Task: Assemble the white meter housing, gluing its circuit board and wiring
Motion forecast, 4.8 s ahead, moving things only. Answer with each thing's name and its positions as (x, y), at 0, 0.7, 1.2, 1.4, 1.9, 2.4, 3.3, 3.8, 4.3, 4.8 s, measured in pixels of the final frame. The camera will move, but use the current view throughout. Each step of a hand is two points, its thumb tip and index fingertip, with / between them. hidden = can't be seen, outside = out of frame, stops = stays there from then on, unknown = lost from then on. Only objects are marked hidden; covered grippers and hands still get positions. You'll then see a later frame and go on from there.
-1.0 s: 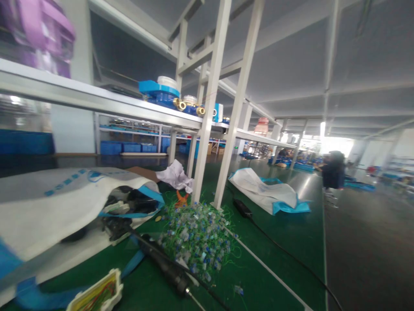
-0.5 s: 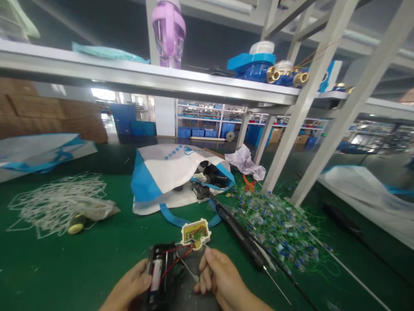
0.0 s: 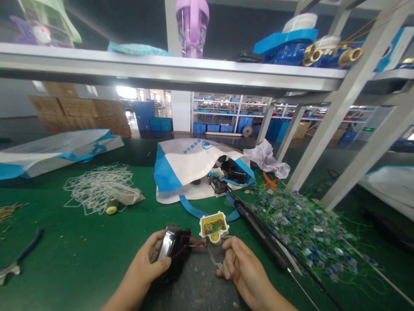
white meter housing with circuit board: (213, 226) (213, 226) (213, 226) (213, 226) (210, 226) (202, 249) (193, 247) (193, 248) (195, 256) (199, 266)
black battery holder with red wires: (175, 251) (170, 237) (164, 236) stops
thin white rubber gasket: (214, 258) (205, 252) (196, 256) (196, 256) (187, 251) (186, 252) (183, 252) (196, 239) (199, 232) (197, 232)
left hand: (171, 252)/(170, 231) (164, 249)/(163, 232) (188, 286)/(208, 263) (190, 285)/(211, 269) (189, 267)/(191, 236) (189, 270)/(181, 230) (187, 266)/(196, 250) (180, 260)/(189, 254) (176, 261)/(186, 258) (176, 272)/(186, 267)
right hand: (235, 234)/(227, 246) (222, 255)/(218, 264) (221, 258)/(214, 252) (229, 239)/(227, 228) (218, 219)/(219, 210) (212, 244)/(210, 230) (194, 275)/(193, 273) (212, 242)/(211, 251) (216, 232)/(218, 242) (213, 229)/(212, 236)

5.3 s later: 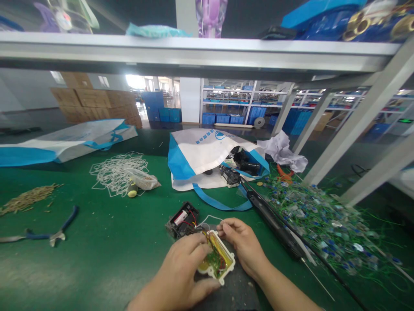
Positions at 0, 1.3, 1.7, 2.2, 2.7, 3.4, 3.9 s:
thin white rubber gasket: (211, 219) (196, 214) (139, 203) hidden hidden hidden hidden
black electric screwdriver: (275, 225) (275, 225) (275, 225) (275, 225) (273, 226) (272, 222) (296, 191)
left hand: (215, 274)/(212, 251) (198, 247)/(201, 230) (133, 184)/(137, 184) (171, 210)/(171, 196) (221, 289)/(219, 263) (210, 292)/(206, 241) (213, 271)/(211, 249)
right hand: (223, 224)/(221, 225) (225, 226)/(225, 221) (224, 225)/(224, 225) (223, 227)/(223, 227) (256, 214)/(254, 207) (268, 222)/(268, 214) (275, 207)/(284, 192)

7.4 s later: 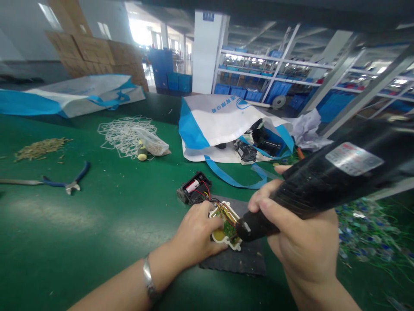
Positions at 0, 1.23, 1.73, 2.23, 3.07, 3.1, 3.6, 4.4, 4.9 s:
white meter housing with circuit board: (226, 225) (221, 225) (221, 225) (221, 225) (220, 225) (220, 225) (216, 223) (223, 218) (224, 218)
black electric screwdriver: (323, 180) (331, 189) (313, 208) (309, 201) (312, 206) (313, 206) (273, 195) (274, 206) (278, 216)
left hand: (224, 243)/(222, 227) (223, 221)/(214, 211) (215, 216)/(213, 212) (217, 216)/(216, 211) (217, 216)/(219, 210) (217, 216)/(220, 210) (218, 217)/(223, 212) (223, 228)/(220, 220) (221, 241)/(201, 246)
right hand: (259, 196)/(271, 179) (267, 199)/(276, 182) (256, 212)/(276, 185) (260, 207)/(281, 182) (260, 209)/(283, 185) (260, 208)/(283, 184) (235, 209)/(249, 193) (261, 189)/(267, 183) (254, 216)/(252, 197)

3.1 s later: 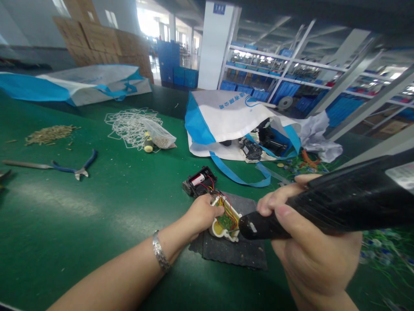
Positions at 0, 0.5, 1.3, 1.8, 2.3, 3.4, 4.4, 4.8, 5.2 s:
white meter housing with circuit board: (226, 219) (222, 218) (231, 213) (232, 212) (230, 212) (231, 213) (233, 215) (235, 216) (245, 209)
black battery holder with red wires: (200, 183) (200, 183) (200, 183) (200, 183) (200, 183) (200, 183) (202, 186) (199, 179) (185, 171)
black electric screwdriver: (336, 200) (292, 190) (282, 204) (287, 214) stops
left hand: (224, 210)/(226, 205) (225, 211)/(230, 207) (232, 221)/(227, 214) (228, 234)/(208, 237) (218, 249)/(219, 253) (98, 126)/(79, 121) (202, 195)/(201, 174) (198, 188)/(200, 170) (188, 180)/(186, 162)
right hand: (277, 202)/(304, 179) (249, 202)/(264, 187) (270, 188)/(275, 182) (261, 213)/(260, 195) (240, 228)/(241, 201) (239, 228)/(241, 202) (241, 231)/(240, 205) (242, 231)/(243, 206) (248, 223)/(251, 202)

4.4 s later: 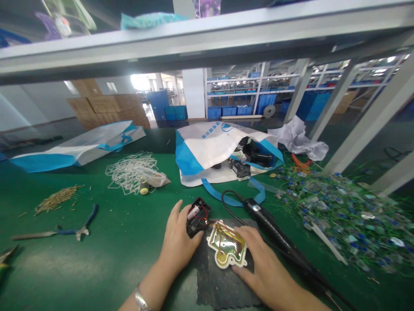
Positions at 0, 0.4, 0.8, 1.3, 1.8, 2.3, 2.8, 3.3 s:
white meter housing with circuit board: (227, 244) (228, 246) (236, 236) (238, 233) (238, 234) (237, 235) (232, 240) (231, 242)
black battery holder with red wires: (197, 217) (192, 211) (176, 207) (174, 212) (173, 220) (188, 228) (196, 221) (196, 239)
left hand: (196, 228)/(191, 206) (190, 221)/(188, 203) (177, 217)/(172, 200) (177, 222)/(172, 204) (174, 230)/(172, 208) (190, 243)/(189, 214) (206, 233)/(210, 231) (199, 224)/(198, 235)
right hand: (239, 262)/(233, 231) (239, 261)/(235, 231) (242, 250)/(241, 225) (243, 244)/(245, 225) (242, 246)/(245, 226) (243, 250)/(243, 227) (241, 257)/(236, 232) (240, 259)/(236, 234)

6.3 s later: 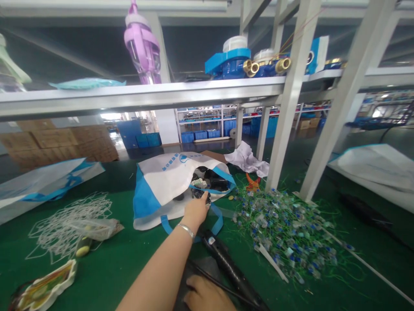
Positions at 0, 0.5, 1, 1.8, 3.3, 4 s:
black electric screwdriver: (228, 264) (228, 264) (228, 264) (223, 256) (222, 275) (222, 275)
black meter module with white base: (201, 197) (202, 203) (166, 226) (172, 298) outside outside
left hand: (208, 207)/(206, 193) (200, 205)/(195, 199) (161, 231)/(156, 220) outside/(167, 282) (143, 309)/(148, 287) outside/(167, 274)
right hand: (189, 307)/(184, 297) (188, 303)/(185, 296) (188, 307)/(185, 295) (218, 266)/(206, 250) outside outside

